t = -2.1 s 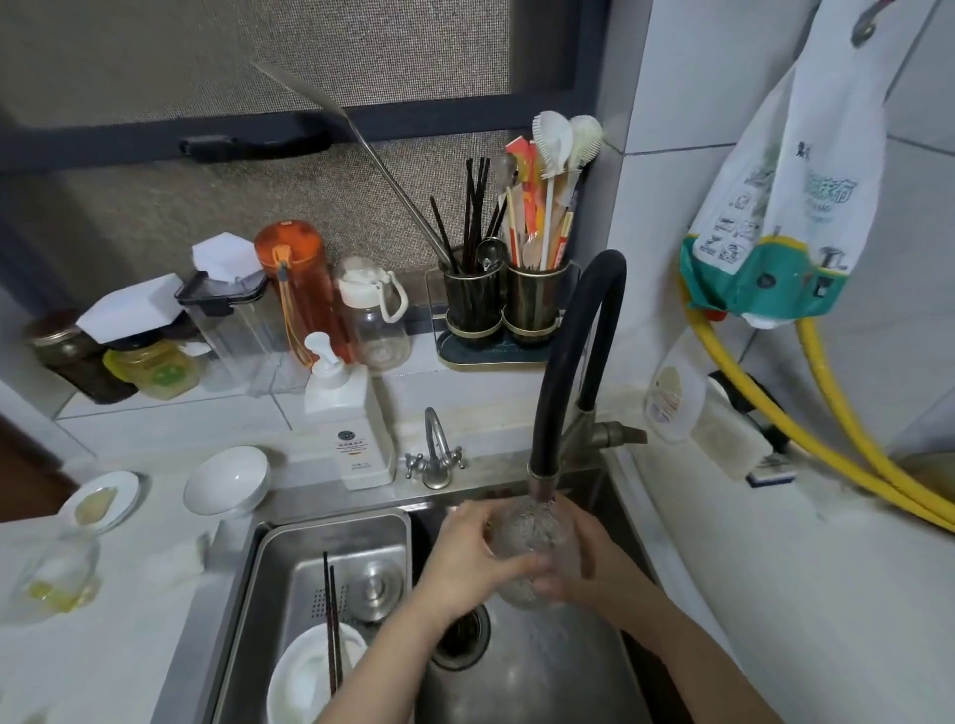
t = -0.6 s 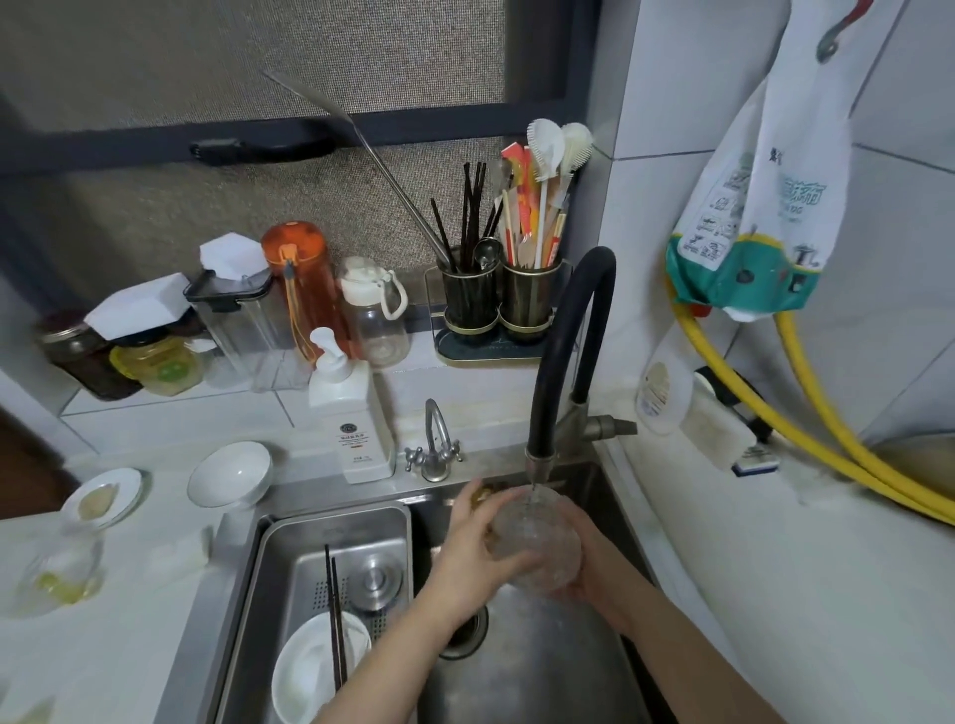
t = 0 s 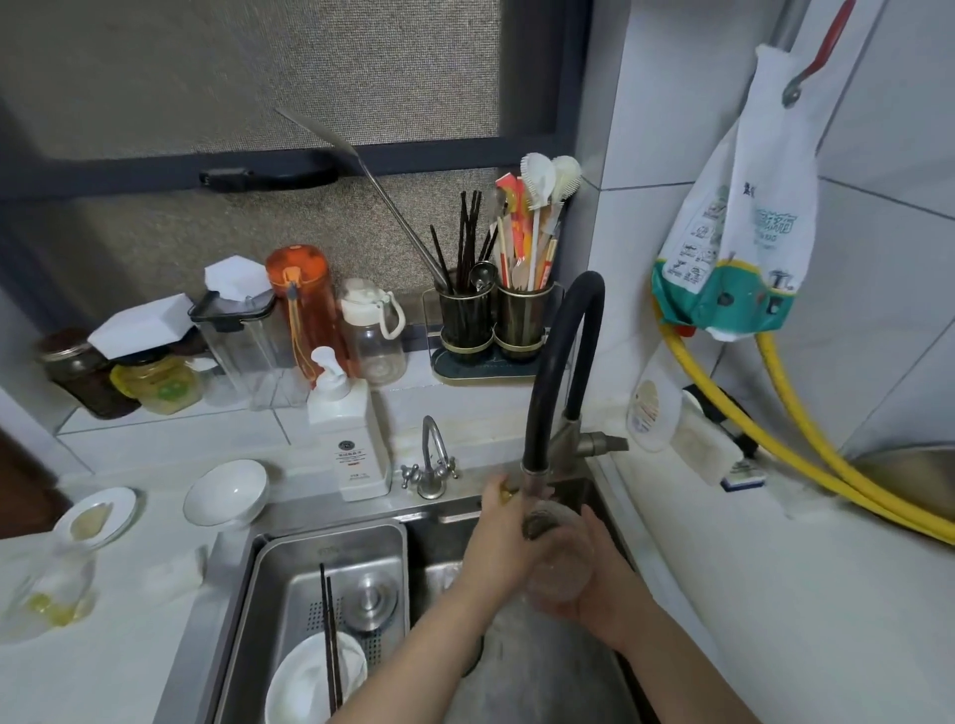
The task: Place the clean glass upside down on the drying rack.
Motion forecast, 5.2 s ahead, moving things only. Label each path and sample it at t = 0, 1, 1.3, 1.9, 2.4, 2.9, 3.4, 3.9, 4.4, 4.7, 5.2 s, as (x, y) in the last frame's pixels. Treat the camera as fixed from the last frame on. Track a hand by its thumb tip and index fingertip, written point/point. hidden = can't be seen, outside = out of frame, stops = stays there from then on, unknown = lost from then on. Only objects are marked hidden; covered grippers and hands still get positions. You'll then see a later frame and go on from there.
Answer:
clear glass cup with yellow handle: (555, 552) (533, 533) (522, 535) (508, 539) (508, 533) (527, 526) (536, 547) (525, 531) (545, 537) (547, 539) (551, 529)
left hand: (570, 531)/(553, 487) (545, 544)/(521, 494) (510, 497)/(479, 480) (515, 566)/(462, 484) (501, 572)/(481, 494) (524, 565)/(499, 487) (534, 587)/(516, 506) (518, 561)/(500, 486) (568, 573)/(535, 489) (575, 580)/(538, 491) (581, 564)/(534, 487)
right hand: (578, 506)/(530, 524) (528, 554)/(538, 500) (518, 533)/(528, 497) (507, 568)/(514, 507) (499, 584)/(510, 491) (518, 560)/(527, 486) (545, 570)/(545, 509) (529, 546)/(533, 488) (558, 555)/(560, 499) (563, 563)/(559, 504) (572, 511)/(562, 481)

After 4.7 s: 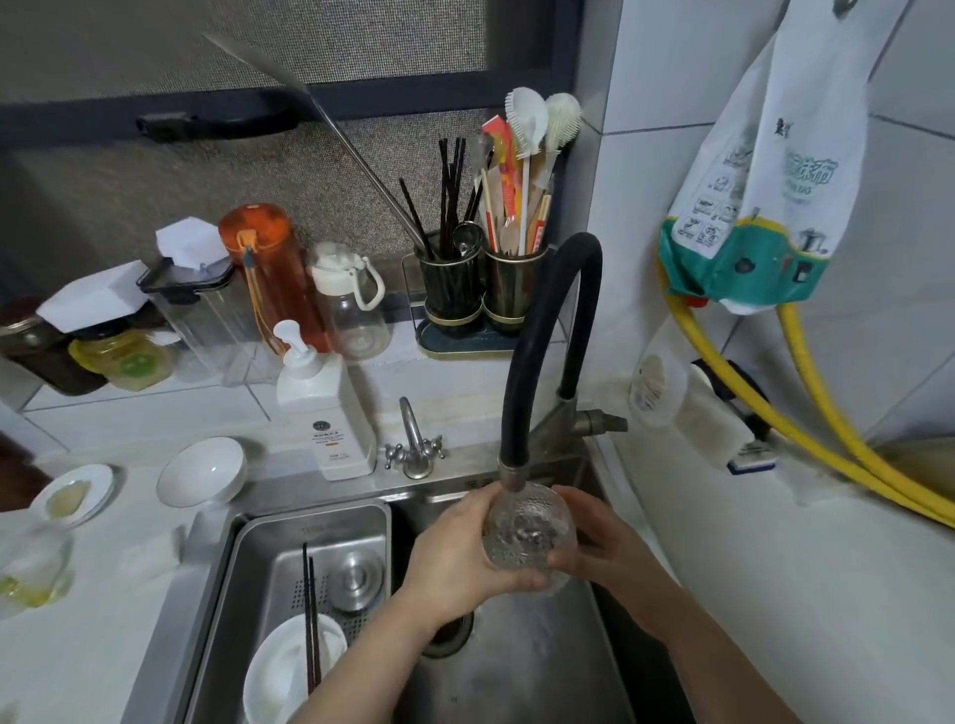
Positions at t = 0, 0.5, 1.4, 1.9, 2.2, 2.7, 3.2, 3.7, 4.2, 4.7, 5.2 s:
clear glass cup with yellow handle: (528, 536) (532, 527) (533, 522) (508, 560) (494, 585) (487, 601) (466, 622) (442, 652) outside outside outside
left hand: (556, 585)/(520, 482) (563, 567)/(517, 478) (566, 559)/(519, 483) (519, 568)/(496, 508) (499, 662)/(484, 543) (459, 620)/(448, 568) (440, 641)/(447, 641) (439, 684)/(405, 627) outside outside outside
right hand: (544, 563)/(544, 497) (557, 505)/(549, 470) (572, 477)/(588, 424) (504, 584)/(509, 511) (504, 562)/(510, 524) (464, 628)/(516, 552) (462, 638)/(504, 581) (442, 687)/(468, 613) outside outside outside

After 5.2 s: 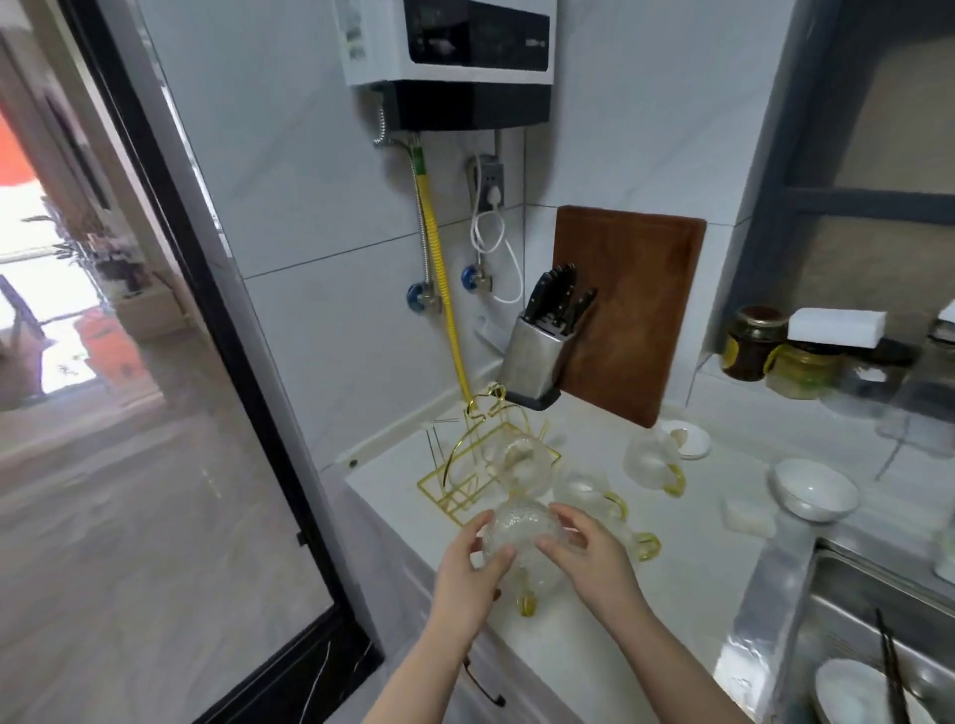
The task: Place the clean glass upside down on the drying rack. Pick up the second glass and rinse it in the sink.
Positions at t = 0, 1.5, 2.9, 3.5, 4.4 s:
clear glass cup with yellow handle: (524, 540) (488, 491) (483, 488) (483, 488) hidden
clear glass cup with yellow handle: (622, 548) (622, 548) (631, 563) outside outside
left hand: (512, 540)/(495, 506) (475, 475)/(471, 450) (630, 575)/(619, 533) outside/(945, 714) outside
right hand: (534, 539)/(545, 506) (503, 488)/(515, 475) (620, 581)/(654, 546) outside outside

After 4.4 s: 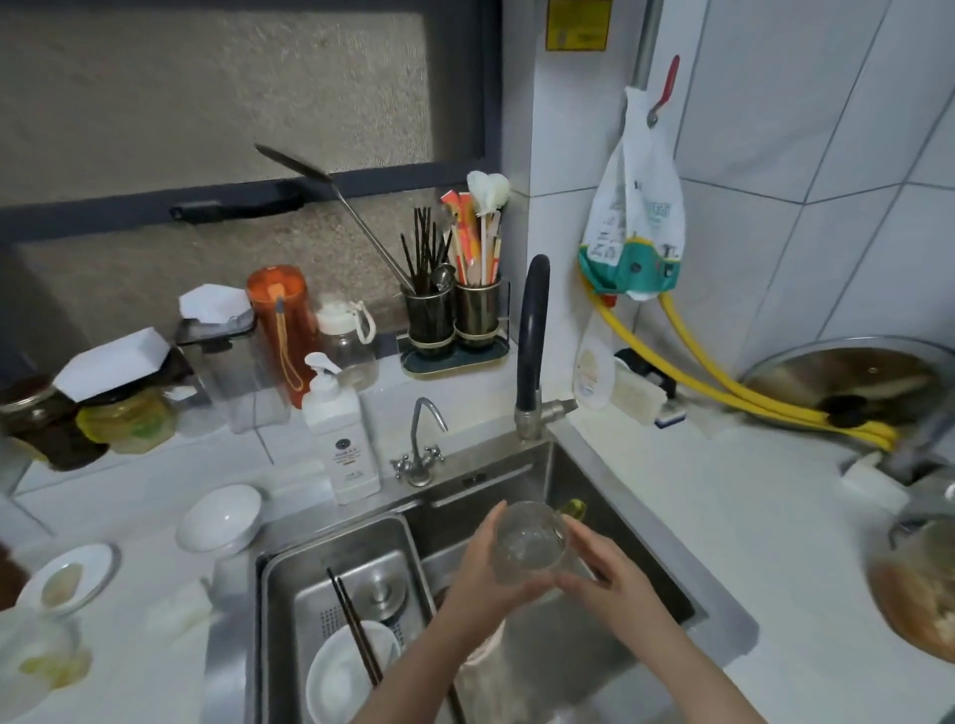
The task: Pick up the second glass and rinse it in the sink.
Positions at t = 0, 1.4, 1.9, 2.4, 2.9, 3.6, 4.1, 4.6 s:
clear glass cup with yellow handle: (531, 548) (526, 496) (534, 525) (534, 509) (533, 498) (536, 453) stops
left hand: (565, 585)/(512, 506) (510, 473)/(501, 488) (523, 501)/(510, 487) (527, 485)/(503, 491) (551, 499)/(526, 480) (566, 460)/(504, 431) (566, 458)/(509, 428) (569, 465)/(512, 428)
right hand: (545, 580)/(552, 517) (526, 498)/(522, 475) (532, 507)/(528, 482) (533, 514)/(530, 482) (548, 504)/(546, 480) (567, 407)/(562, 401) (584, 401)/(571, 402) (585, 402)/(575, 401)

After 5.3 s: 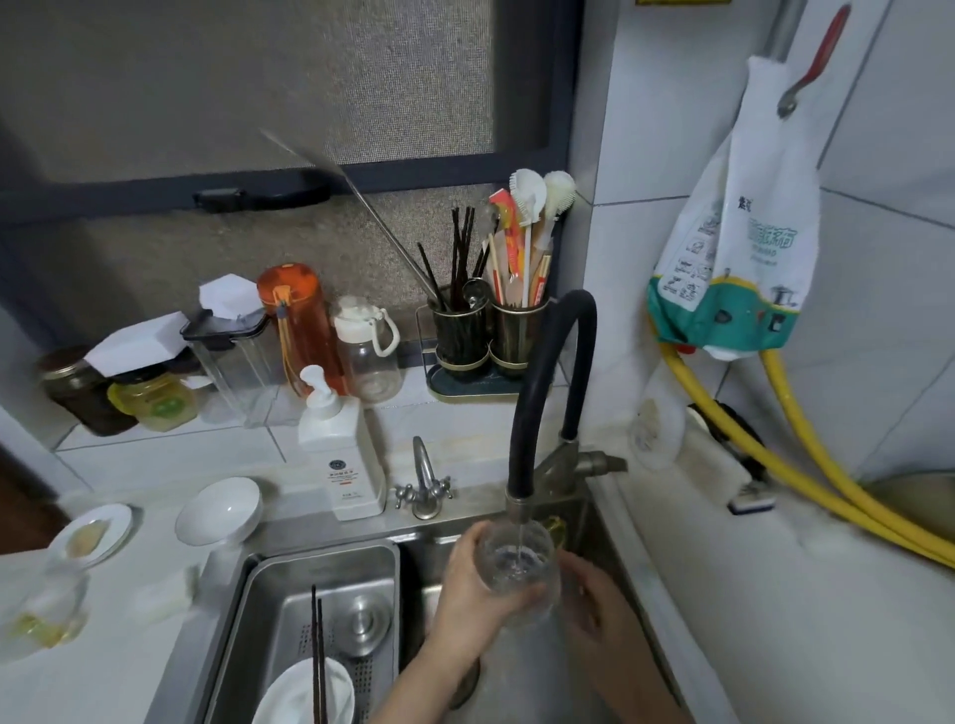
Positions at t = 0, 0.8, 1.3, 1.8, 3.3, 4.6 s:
clear glass cup with yellow handle: (518, 572) (523, 566) (492, 574) (506, 565) (504, 571) (518, 572)
left hand: (546, 600)/(510, 537) (528, 589)/(503, 527) (501, 562)/(478, 540) (499, 539)/(489, 530) (528, 541)/(497, 526) (491, 505)/(531, 532)
right hand: (545, 612)/(551, 565) (518, 599)/(539, 544) (508, 585)/(506, 550) (523, 545)/(504, 543) (516, 521)/(504, 521) (500, 597)/(512, 532)

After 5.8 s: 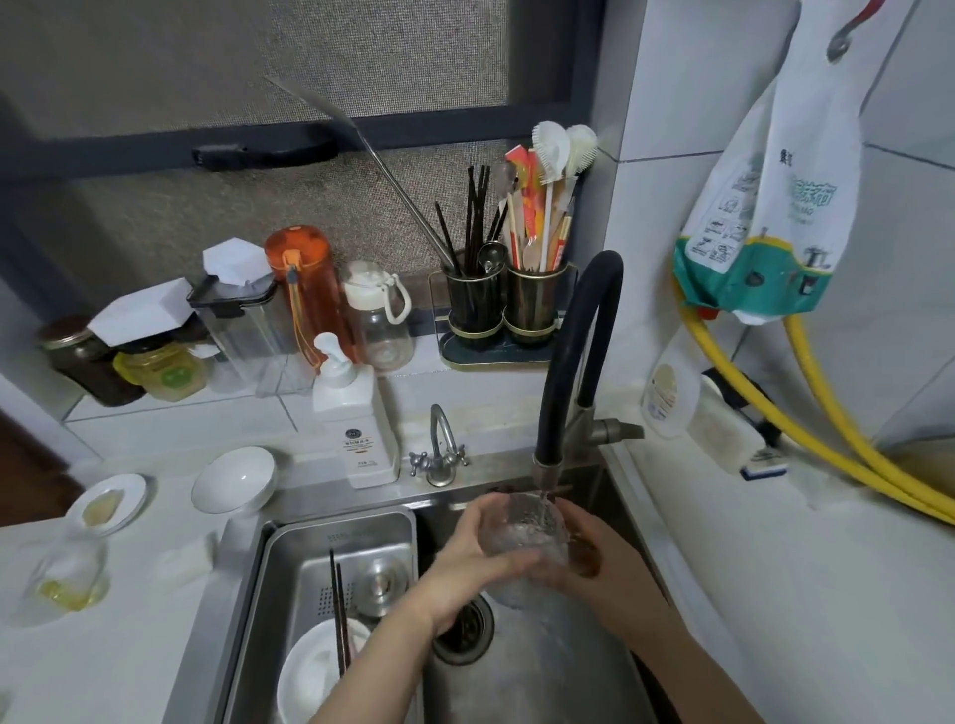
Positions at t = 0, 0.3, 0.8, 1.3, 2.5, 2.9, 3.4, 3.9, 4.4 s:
clear glass cup with yellow handle: (524, 548) (529, 535) (524, 528) (519, 543) (560, 519) (564, 517) (548, 541) (546, 602) (512, 644)
left hand: (544, 563)/(514, 499) (539, 542)/(525, 477) (520, 522)/(509, 486) (537, 559)/(499, 496) (601, 536)/(553, 472) (607, 532)/(560, 478) (580, 549)/(527, 504) (528, 582)/(512, 566) (481, 604)/(481, 611)
right hand: (524, 563)/(540, 505) (532, 548)/(526, 485) (528, 549)/(523, 494) (518, 566)/(525, 504) (611, 460)/(630, 430) (599, 466)/(614, 442) (551, 581)/(548, 500) (552, 579)/(562, 569) (542, 609)/(538, 615)

